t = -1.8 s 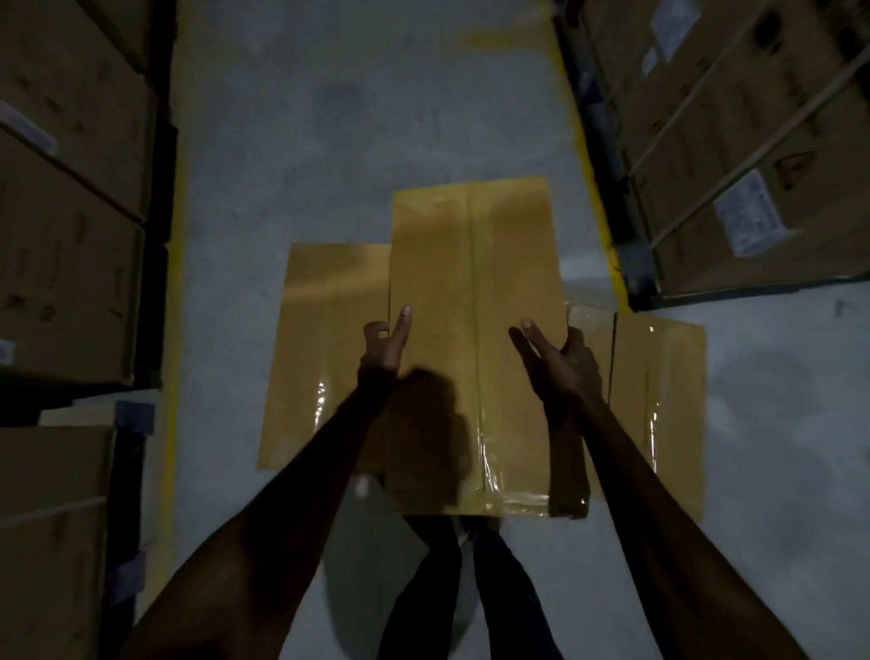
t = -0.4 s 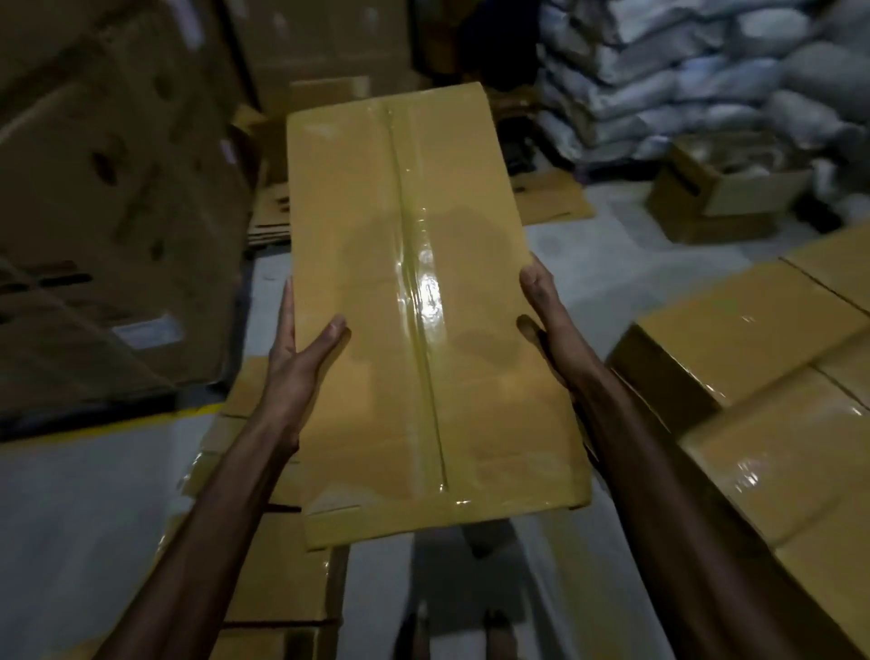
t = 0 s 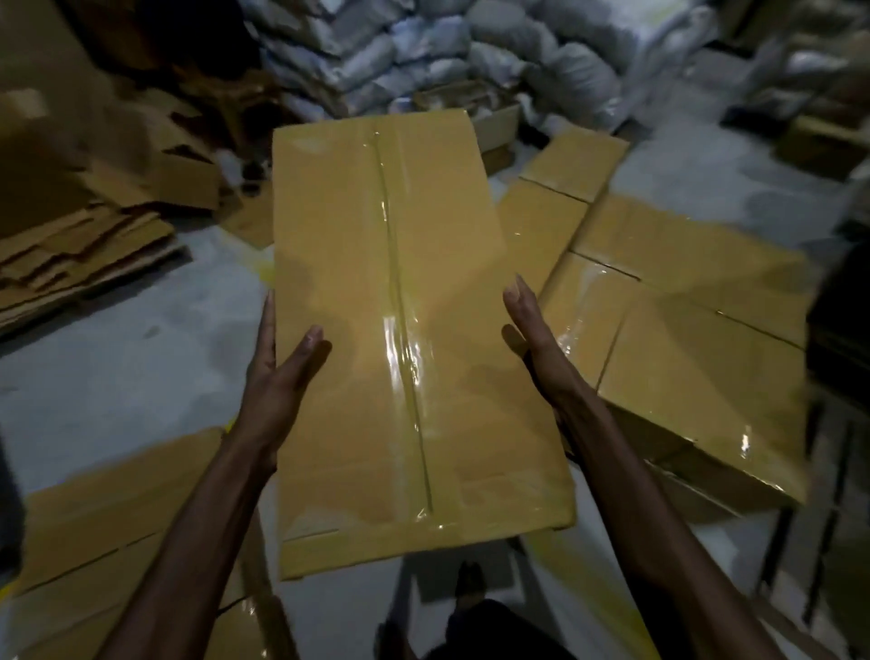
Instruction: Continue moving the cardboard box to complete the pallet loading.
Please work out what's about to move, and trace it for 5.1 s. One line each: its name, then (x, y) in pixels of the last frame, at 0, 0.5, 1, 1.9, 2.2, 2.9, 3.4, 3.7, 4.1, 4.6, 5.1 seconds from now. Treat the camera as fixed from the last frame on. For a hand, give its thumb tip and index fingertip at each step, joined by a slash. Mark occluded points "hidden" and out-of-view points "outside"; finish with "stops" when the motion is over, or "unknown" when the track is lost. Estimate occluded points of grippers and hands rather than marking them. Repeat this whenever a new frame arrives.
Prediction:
cardboard box with yellowish tape: (405, 333) (587, 309) (651, 279) (616, 281) (602, 290) (598, 291) (594, 296) (593, 296) (604, 281) (601, 287) (601, 288)
left hand: (315, 327)/(267, 284) (565, 251)/(532, 212) (631, 202)/(612, 196) (624, 198)/(593, 225) (606, 224)/(575, 237) (604, 230)/(577, 248) (591, 247)/(565, 254) (584, 261)/(565, 246) (531, 303)/(549, 276) (526, 310)/(544, 278) (535, 311)/(549, 277)
right hand: (500, 290)/(506, 265) (715, 288)/(697, 286) (768, 228)/(757, 239) (680, 244)/(690, 264) (665, 254)/(672, 272) (655, 273)/(664, 285) (652, 271)/(661, 288) (635, 277)/(657, 290) (590, 309)/(592, 285) (594, 349)/(593, 303) (601, 354)/(597, 307)

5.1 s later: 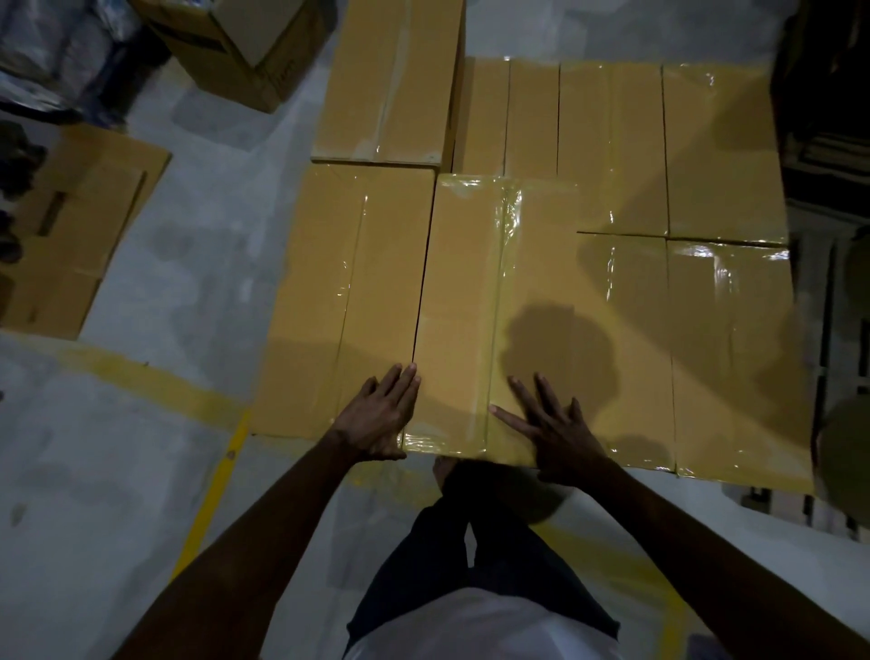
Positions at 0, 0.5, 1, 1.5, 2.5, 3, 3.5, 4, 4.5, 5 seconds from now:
left hand: (411, 456)/(413, 373) (414, 399)/(383, 354) (228, 599)/(169, 575) outside unknown
right hand: (526, 477)/(498, 401) (459, 393)/(460, 344) (254, 569)/(243, 531) outside unknown

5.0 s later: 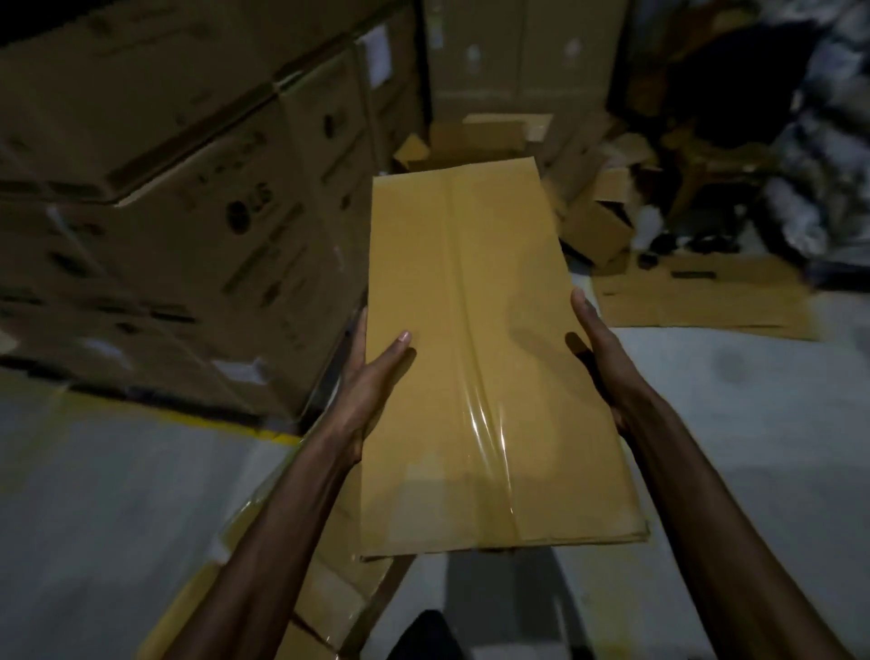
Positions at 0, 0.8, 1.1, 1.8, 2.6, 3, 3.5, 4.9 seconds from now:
cardboard box with brown tape and a scuffed corner: (476, 347) outside outside outside outside hidden hidden hidden
left hand: (412, 329)/(368, 301) outside/(864, 115) outside outside outside unknown
right hand: (575, 290)/(565, 283) outside outside outside unknown

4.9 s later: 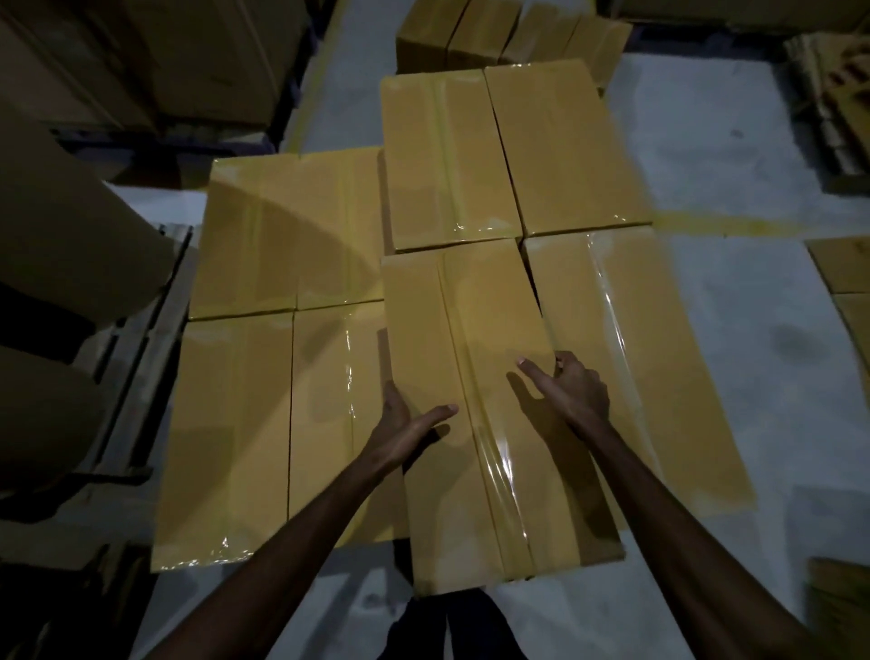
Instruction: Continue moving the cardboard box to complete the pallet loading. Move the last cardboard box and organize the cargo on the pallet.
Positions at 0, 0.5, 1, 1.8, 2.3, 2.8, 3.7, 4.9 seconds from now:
cardboard box with brown tape and a scuffed corner: (483, 401) (489, 380) (485, 389) (486, 389) (487, 384) (488, 387) (642, 476) hidden
left hand: (457, 399)/(389, 375) (459, 385)/(404, 374) (475, 544)/(442, 439) (451, 567)/(445, 458) (453, 561)/(446, 452) (461, 566)/(444, 446) outside/(869, 470) outside/(869, 79)
right hand: (517, 353)/(552, 358) (521, 345)/(552, 346) (536, 514)/(543, 435) (572, 555)/(569, 446) (576, 550)/(566, 439) (577, 539)/(561, 438) (867, 597)/outside outside

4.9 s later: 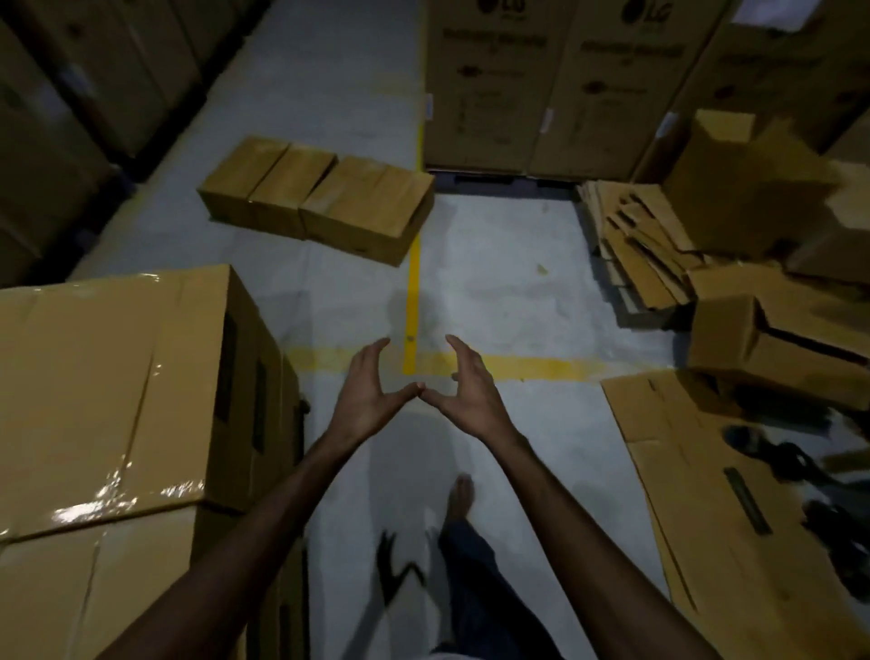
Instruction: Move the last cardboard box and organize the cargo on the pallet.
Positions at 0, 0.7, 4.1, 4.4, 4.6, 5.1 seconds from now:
taped cardboard box with a pale streak: (394, 210) (394, 210) (404, 202) (406, 173) (404, 135) outside
left hand: (419, 386)/(386, 343) (370, 152)/(346, 147) unknown
right hand: (416, 388)/(448, 339) (367, 155)/(381, 145) (417, 191)/(426, 207) (417, 166)/(428, 185) (416, 132)/(428, 143) outside/(375, 11)

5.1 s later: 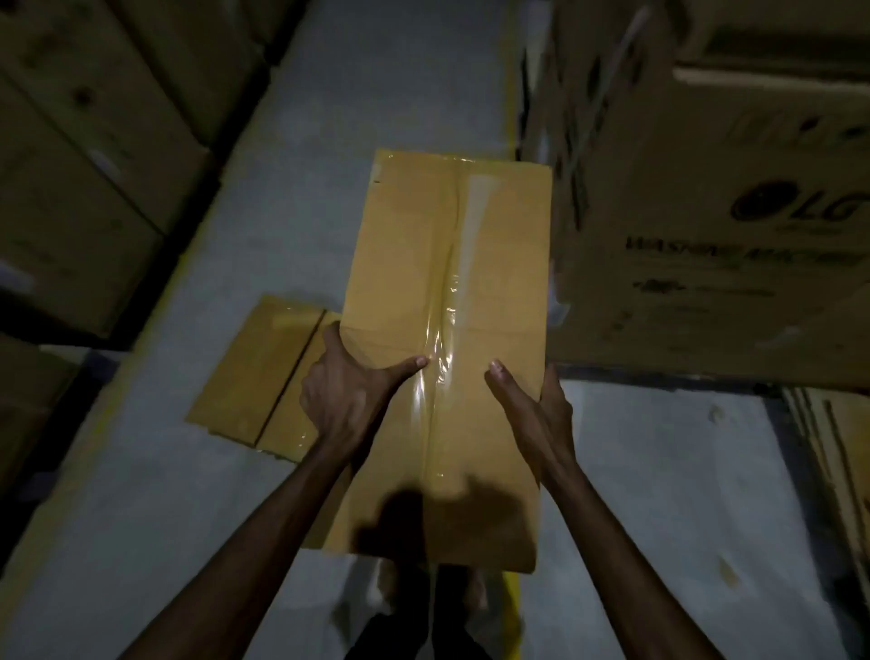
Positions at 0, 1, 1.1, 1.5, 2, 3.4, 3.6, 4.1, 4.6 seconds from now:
taped cardboard box with a pale streak: (442, 351) outside outside hidden hidden hidden hidden hidden hidden
right hand: (495, 361)/(520, 346) outside outside unknown

